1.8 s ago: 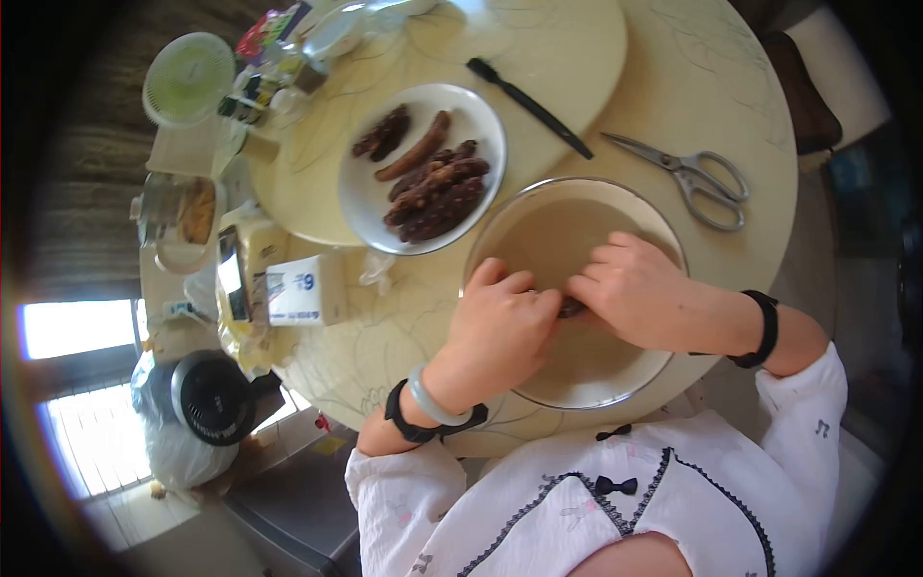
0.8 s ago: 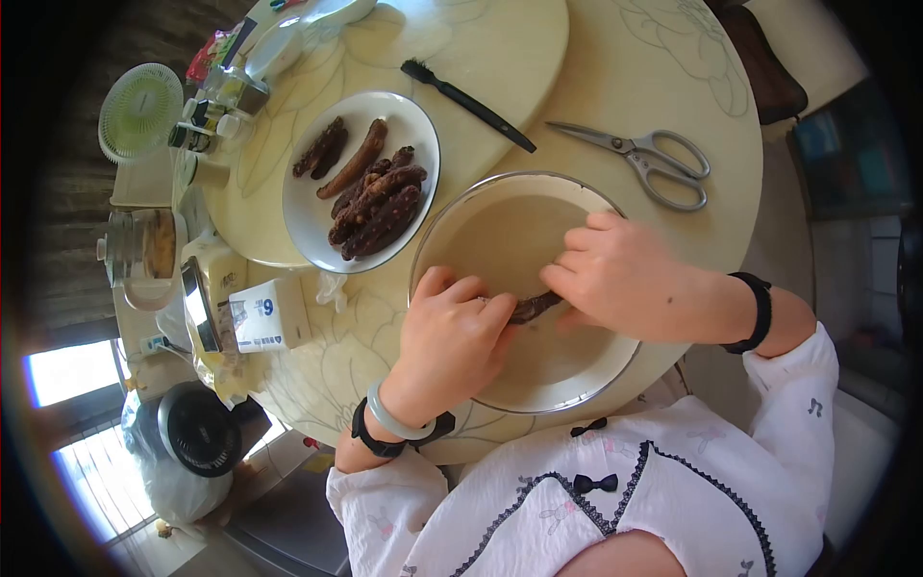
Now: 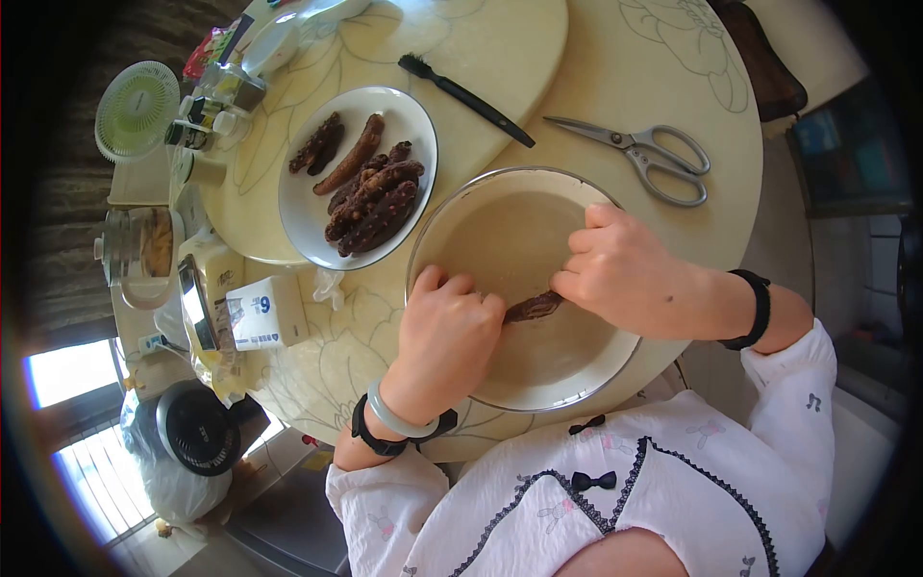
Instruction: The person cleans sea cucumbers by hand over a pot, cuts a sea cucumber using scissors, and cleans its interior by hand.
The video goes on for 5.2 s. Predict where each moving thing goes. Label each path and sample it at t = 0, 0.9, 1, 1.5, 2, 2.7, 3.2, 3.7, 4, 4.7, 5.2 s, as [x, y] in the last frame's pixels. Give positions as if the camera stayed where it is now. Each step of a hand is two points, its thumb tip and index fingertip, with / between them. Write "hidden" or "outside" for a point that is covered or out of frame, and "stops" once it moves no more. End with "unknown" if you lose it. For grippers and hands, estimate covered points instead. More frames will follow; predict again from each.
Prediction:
dark brown sea cucumber: [531, 307] [527, 311] [526, 312] [531, 305] [545, 299] [527, 297] [526, 299] [523, 297] [517, 287] [516, 289] [513, 296]
left hand: [496, 322]/[483, 320] [512, 322]/[507, 304] [511, 323]/[502, 309] [503, 321]/[483, 328] [516, 330]/[529, 270] [517, 314]/[520, 290] [510, 311]/[514, 292] [507, 315]/[511, 298] [495, 300]/[508, 277] [492, 302]/[508, 269] [514, 311]/[521, 270]
right hand: [587, 288]/[590, 286] [555, 311]/[565, 299] [562, 302]/[570, 300] [594, 295]/[597, 293] [601, 276]/[599, 279] [565, 290]/[577, 279] [549, 280]/[554, 272] [584, 284]/[584, 282] [605, 266]/[605, 267] [599, 295]/[595, 298] [689, 182]/[673, 141]

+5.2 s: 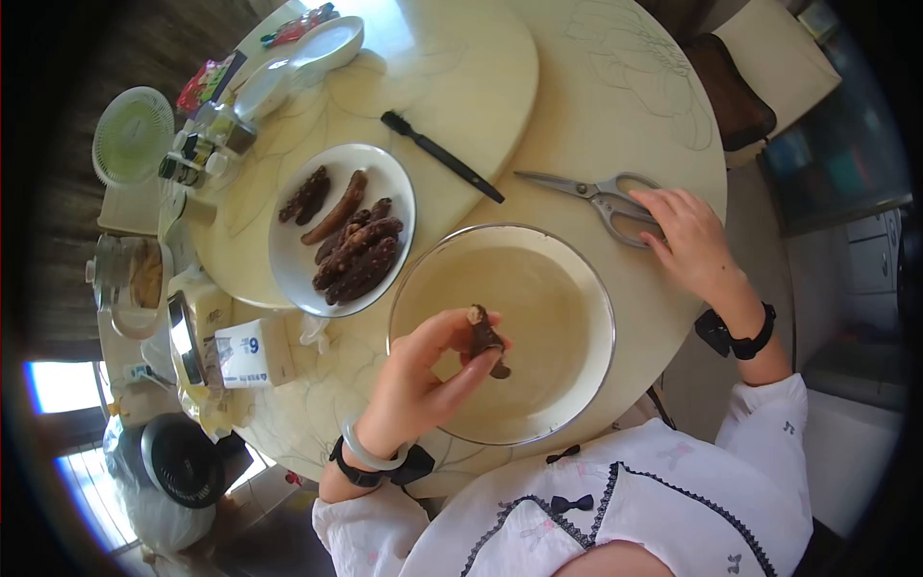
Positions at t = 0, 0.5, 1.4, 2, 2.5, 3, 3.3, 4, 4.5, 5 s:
dark brown sea cucumber: [486, 340] [479, 337] [484, 336] [490, 335] [497, 345] [500, 355] [513, 361] [507, 364] stops
gray-handled kitchen scissors: [596, 192] [610, 206] [655, 360] [626, 393] [606, 380] [608, 397] [620, 397] [608, 392] stops
left hand: [487, 354]/[492, 317] [476, 344]/[482, 299] [485, 350]/[500, 313] [491, 358]/[505, 309] [501, 367]/[512, 324] [521, 384]/[531, 350] [492, 383]/[513, 300] [483, 364]/[492, 343] [491, 367]/[501, 329] [490, 363]/[507, 337]
right hand: [652, 224]/[635, 188] [653, 243]/[639, 194] [743, 425]/[601, 385] [636, 437]/[606, 419] [626, 418]/[608, 393] [610, 428]/[598, 399] [620, 431]/[609, 409] [609, 425]/[603, 405] [607, 426]/[609, 403] [608, 418]/[616, 396]

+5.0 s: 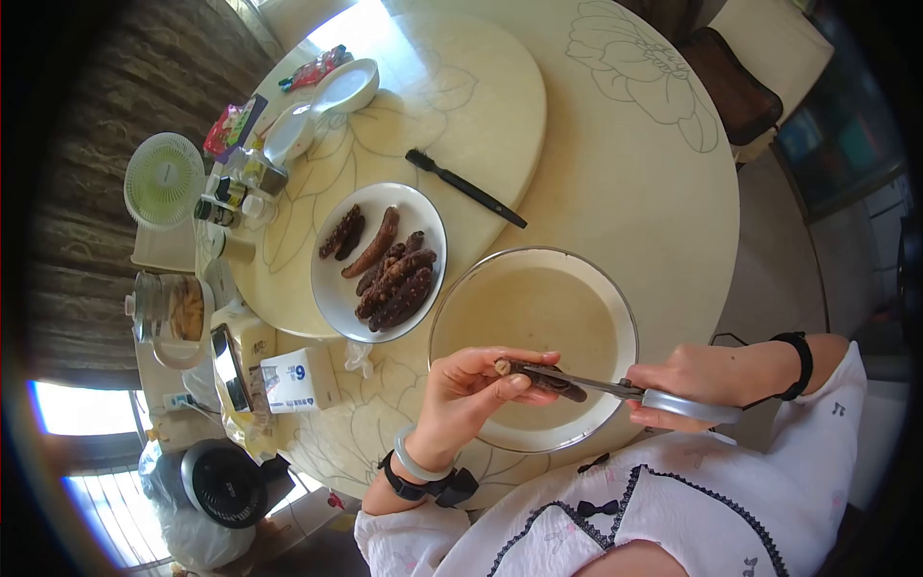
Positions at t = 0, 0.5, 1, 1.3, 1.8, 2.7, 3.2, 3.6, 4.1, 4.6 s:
dark brown sea cucumber: [542, 378] [543, 377] [550, 395] [545, 387] [543, 390] [545, 391] [538, 378] [509, 340] [520, 317] [497, 336]
gray-handled kitchen scissors: [635, 392] [633, 397] [632, 399] [629, 395] [629, 401] [630, 396] [634, 388] [657, 366] [641, 346] [631, 342]
left hand: [522, 374]/[536, 350] [521, 372]/[536, 348] [526, 388]/[545, 365] [527, 385]/[550, 360] [522, 384]/[539, 364] [529, 388]/[552, 363] [517, 368]/[535, 347] [494, 355]/[501, 319] [496, 372]/[474, 347] [502, 355]/[506, 300]
right hand: [636, 420]/[642, 399] [647, 425]/[642, 406] [651, 430]/[639, 408] [645, 423]/[635, 401] [642, 428]/[625, 410] [635, 421]/[627, 406] [657, 424]/[637, 403] [674, 402]/[657, 390] [638, 382]/[639, 389] [641, 374]/[635, 385]

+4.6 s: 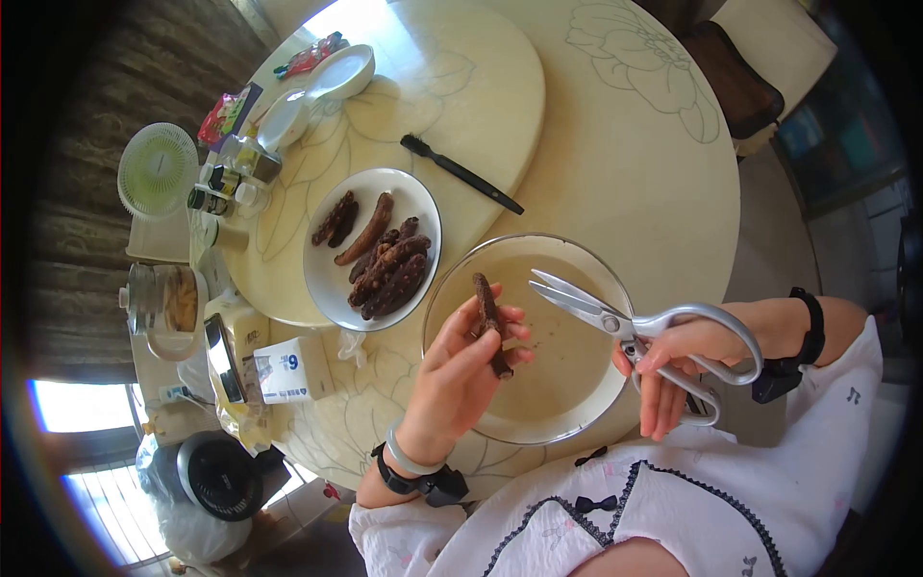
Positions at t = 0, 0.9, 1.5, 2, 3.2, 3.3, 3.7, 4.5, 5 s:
dark brown sea cucumber: [492, 325] [489, 319] [495, 359] [496, 374] [507, 350] [506, 349] [502, 342] [517, 362] [531, 377]
gray-handled kitchen scissors: [630, 332] [626, 374] [627, 386] [620, 396] [629, 380] [633, 386] [635, 377] [625, 386] [631, 391]
left hand: [497, 344]/[501, 287] [477, 322]/[495, 285] [489, 378]/[494, 337] [494, 394]/[498, 358] [479, 352]/[528, 321] [484, 348]/[530, 321] [474, 335]/[522, 306] [508, 370]/[543, 331] [512, 383]/[537, 350]
right hand: [640, 366]/[633, 377] [634, 414]/[633, 412] [661, 425]/[640, 412] [642, 436]/[616, 415] [651, 412]/[634, 395] [661, 420]/[638, 401] [665, 413]/[643, 394] [642, 418]/[622, 401] [651, 418]/[633, 400]

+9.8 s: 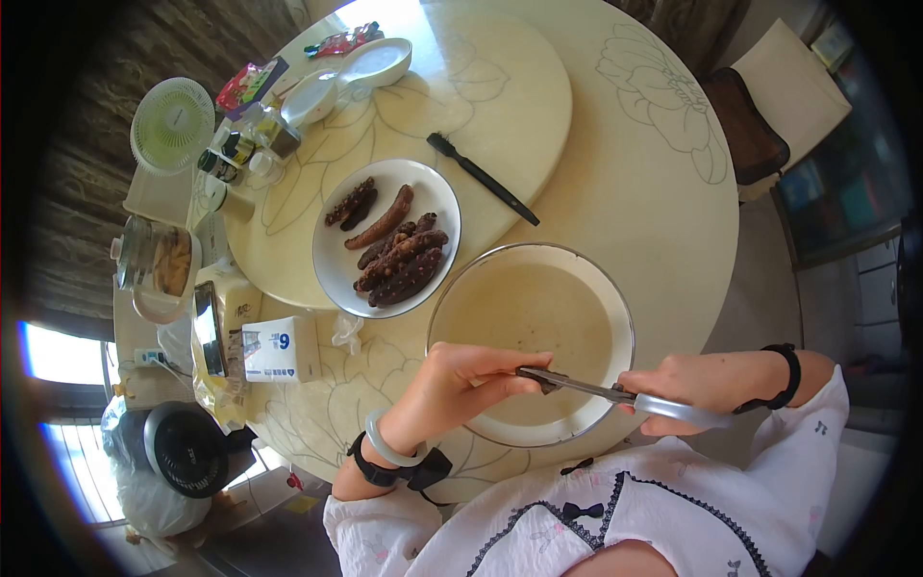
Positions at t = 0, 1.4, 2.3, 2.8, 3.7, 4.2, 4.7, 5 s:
dark brown sea cucumber: [542, 379] [527, 323] [530, 333] [523, 320] [521, 340] [518, 344] [518, 335] [518, 334]
gray-handled kitchen scissors: [625, 397] [632, 225] [629, 233] stops
left hand: [534, 384]/[545, 349] [469, 302]/[494, 280] [478, 313]/[496, 279] [513, 339]/[502, 296] [514, 353]/[508, 339] [513, 357]/[509, 338] [506, 343]/[506, 333] [514, 350]/[512, 332]
right hand: [648, 426]/[630, 405] [650, 243]/[636, 210] [587, 333]/[579, 288] [551, 324]/[556, 310] [539, 330]/[548, 316] [540, 337]/[542, 322] [539, 332]/[543, 315] [538, 330]/[541, 312]

